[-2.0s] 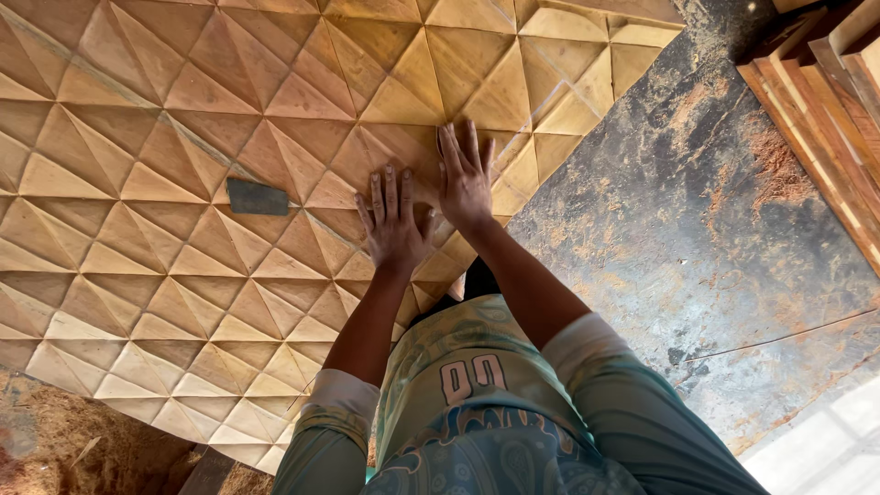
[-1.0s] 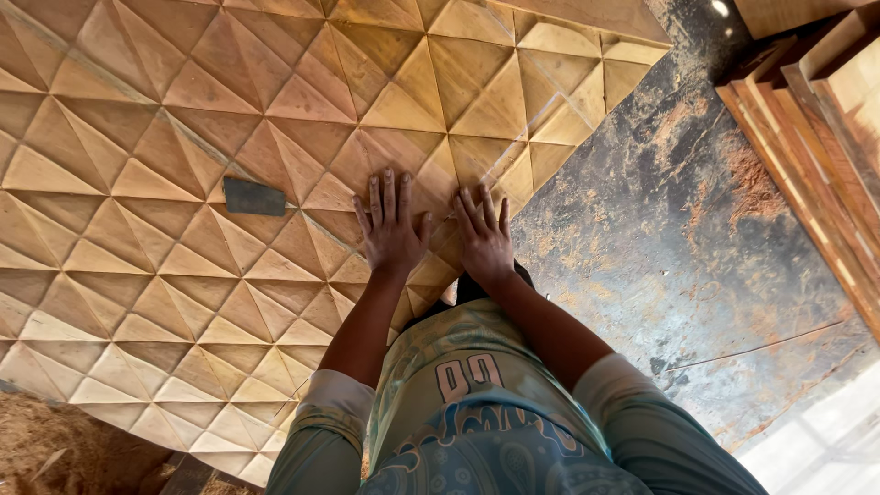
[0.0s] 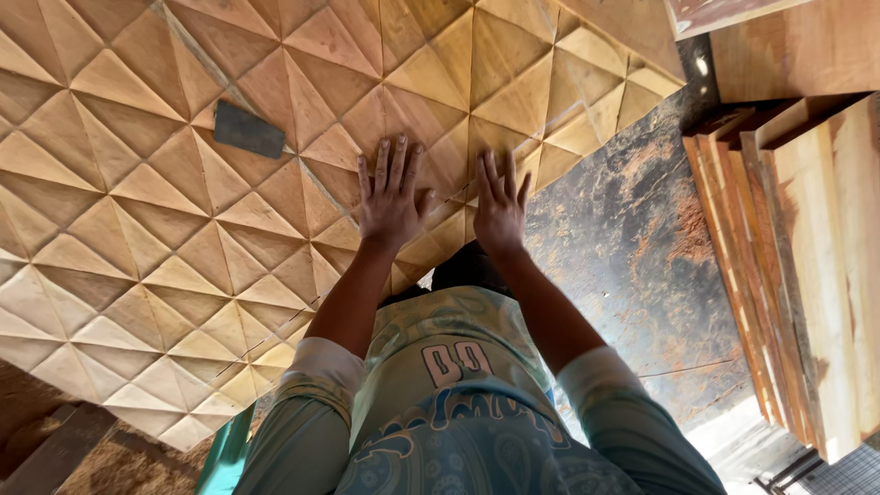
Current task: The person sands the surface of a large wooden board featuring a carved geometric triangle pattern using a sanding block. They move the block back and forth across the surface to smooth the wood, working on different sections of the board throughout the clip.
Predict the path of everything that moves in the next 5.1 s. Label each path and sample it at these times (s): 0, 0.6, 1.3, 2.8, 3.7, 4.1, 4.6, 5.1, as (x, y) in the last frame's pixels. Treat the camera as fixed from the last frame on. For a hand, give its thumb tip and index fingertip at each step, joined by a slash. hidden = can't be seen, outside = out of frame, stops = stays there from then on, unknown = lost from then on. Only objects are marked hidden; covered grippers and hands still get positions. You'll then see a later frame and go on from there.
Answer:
right hand: (488, 196)/(482, 156) (502, 187)/(485, 153) (501, 184)/(483, 150) (484, 171)/(478, 134) (474, 206)/(473, 168) (479, 198)/(481, 163) (479, 202)/(480, 164) (475, 192)/(477, 157)

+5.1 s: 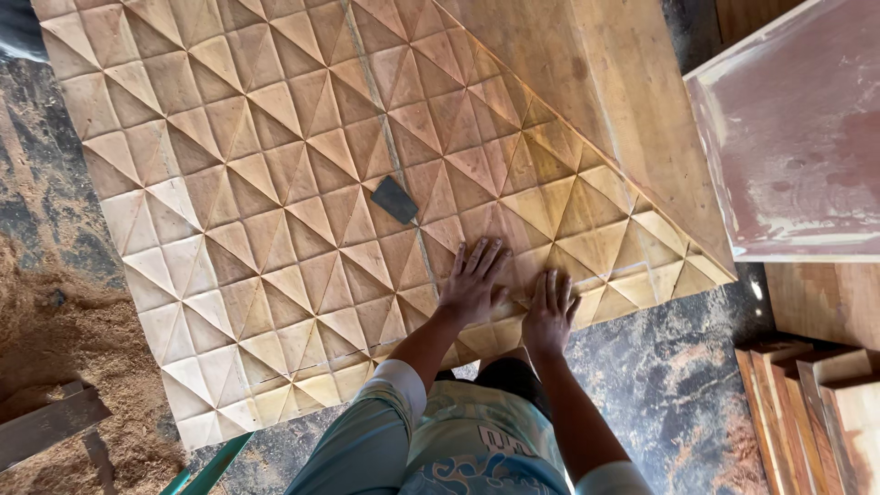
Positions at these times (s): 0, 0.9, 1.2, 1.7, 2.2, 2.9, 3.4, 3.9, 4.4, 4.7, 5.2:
left hand: (508, 293)/(508, 251) (509, 290)/(508, 250) (509, 290)/(509, 250) (511, 285)/(512, 245) (528, 258)/(504, 226) (518, 294)/(489, 258) (509, 293)/(485, 257) (502, 301)/(494, 262) (497, 304)/(490, 263) (492, 305)/(491, 262) (499, 312)/(495, 266)
right hand: (535, 302)/(547, 275) (546, 288)/(553, 255) (548, 276)/(554, 253) (526, 297)/(554, 256) (543, 266)/(540, 213) (519, 287)/(520, 233) (514, 285)/(520, 228) (506, 300)/(512, 250) (495, 290)/(529, 248) (492, 291)/(523, 249) (491, 303)/(524, 261)

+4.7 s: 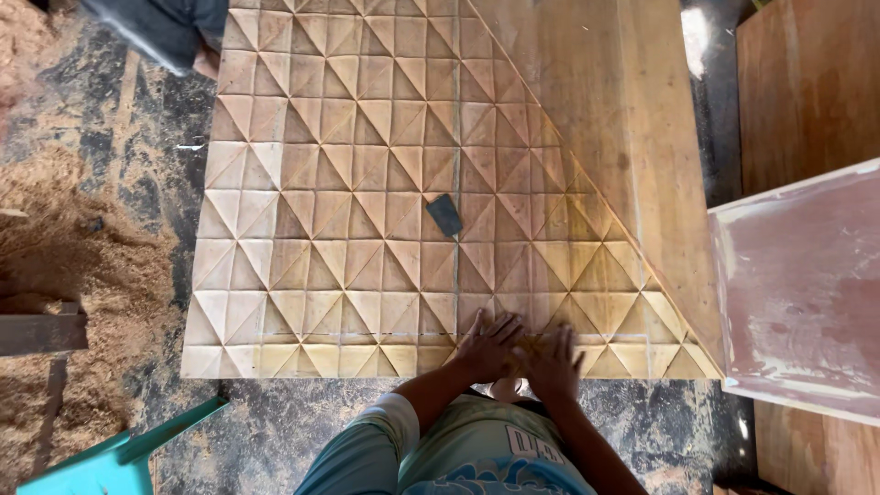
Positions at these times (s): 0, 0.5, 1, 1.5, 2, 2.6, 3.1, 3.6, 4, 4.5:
right hand: (515, 357)/(552, 328) (511, 369)/(549, 339) (513, 372)/(552, 344) (519, 363)/(562, 340) (531, 366)/(567, 334) (537, 358)/(569, 324) (540, 365)/(567, 326) (542, 366)/(569, 326) (540, 362)/(565, 324) (538, 356)/(566, 319)

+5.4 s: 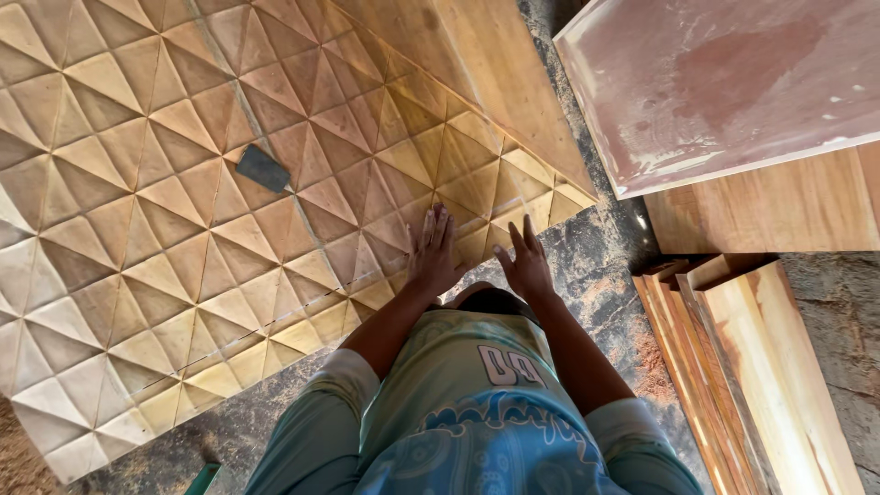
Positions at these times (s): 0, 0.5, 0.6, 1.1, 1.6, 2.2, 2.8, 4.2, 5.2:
left hand: (470, 264)/(449, 215) (477, 263)/(446, 220) (479, 261)/(445, 223) (483, 246)/(440, 218) (479, 257)/(445, 221) (481, 242)/(447, 208) (489, 250)/(457, 213) (500, 218)/(458, 198) (506, 217)/(456, 208)
right hand: (495, 250)/(511, 224) (505, 205)/(515, 181) (508, 200)/(516, 176) (497, 163)/(519, 124) (499, 154)/(521, 115) (507, 151)/(528, 113) (507, 146)/(528, 108) (506, 144)/(527, 107) (497, 140)/(518, 97)

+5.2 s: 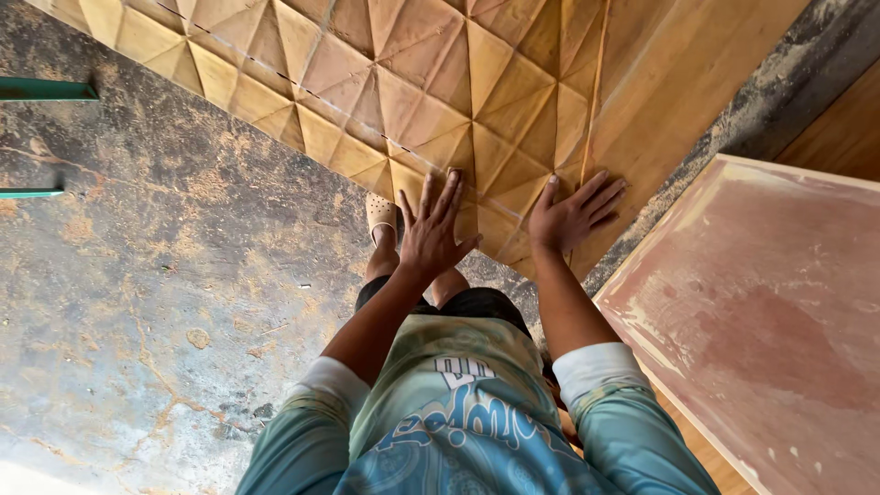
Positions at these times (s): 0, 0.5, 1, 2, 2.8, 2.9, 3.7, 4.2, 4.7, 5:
small reddish-brown sanding block: hidden hidden (466, 168) (462, 103) (458, 134) hidden hidden hidden (466, 120) (468, 142)
left hand: (480, 230)/(460, 170) (497, 219)/(472, 164) (426, 154)/(390, 111) (410, 112)/(378, 62) (410, 114)/(378, 64) (409, 115)/(377, 66) (411, 132)/(382, 77) (411, 130)/(379, 78) (414, 120)/(380, 71) (412, 123)/(379, 71)
right hand: (553, 173)/(608, 171) (551, 175)/(607, 169) (482, 193)/(516, 161) (410, 173)/(457, 121) (409, 176)/(456, 126) (409, 173)/(455, 126) (413, 213)/(460, 165) (416, 181)/(460, 137) stops

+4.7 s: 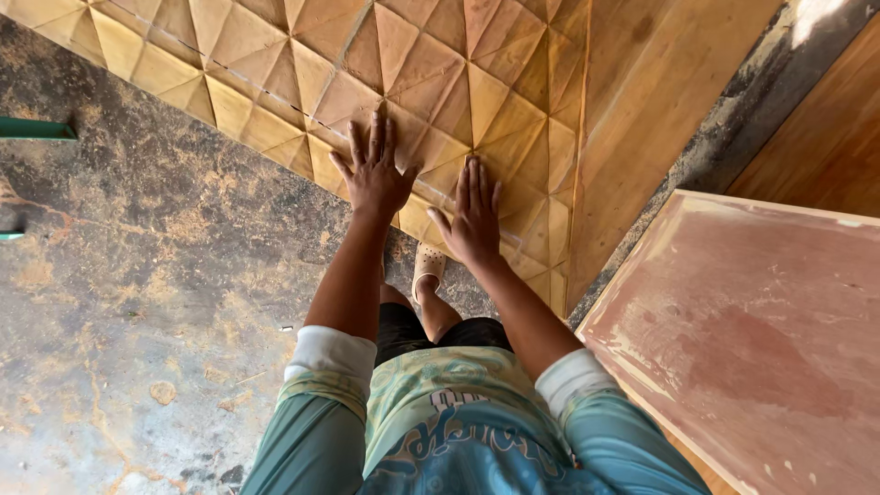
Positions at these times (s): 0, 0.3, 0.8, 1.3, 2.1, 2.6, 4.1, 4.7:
small reddish-brown sanding block: (470, 164) (472, 183) (475, 214) (533, 288) (488, 262) hidden hidden hidden
left hand: (423, 164)/(392, 122) (422, 167)/(391, 122) (439, 184)/(418, 135) (478, 320)/(495, 272) (376, 192)/(363, 140) (427, 264)/(425, 221) (434, 262)/(450, 219) (438, 252)/(451, 210)
right hand: (430, 220)/(469, 177) (429, 217)/(467, 179) (473, 224)/(473, 203) (538, 289)/(537, 288) (478, 262)/(479, 258) (477, 233)/(483, 222) (450, 244)/(475, 220) (440, 251)/(474, 217)

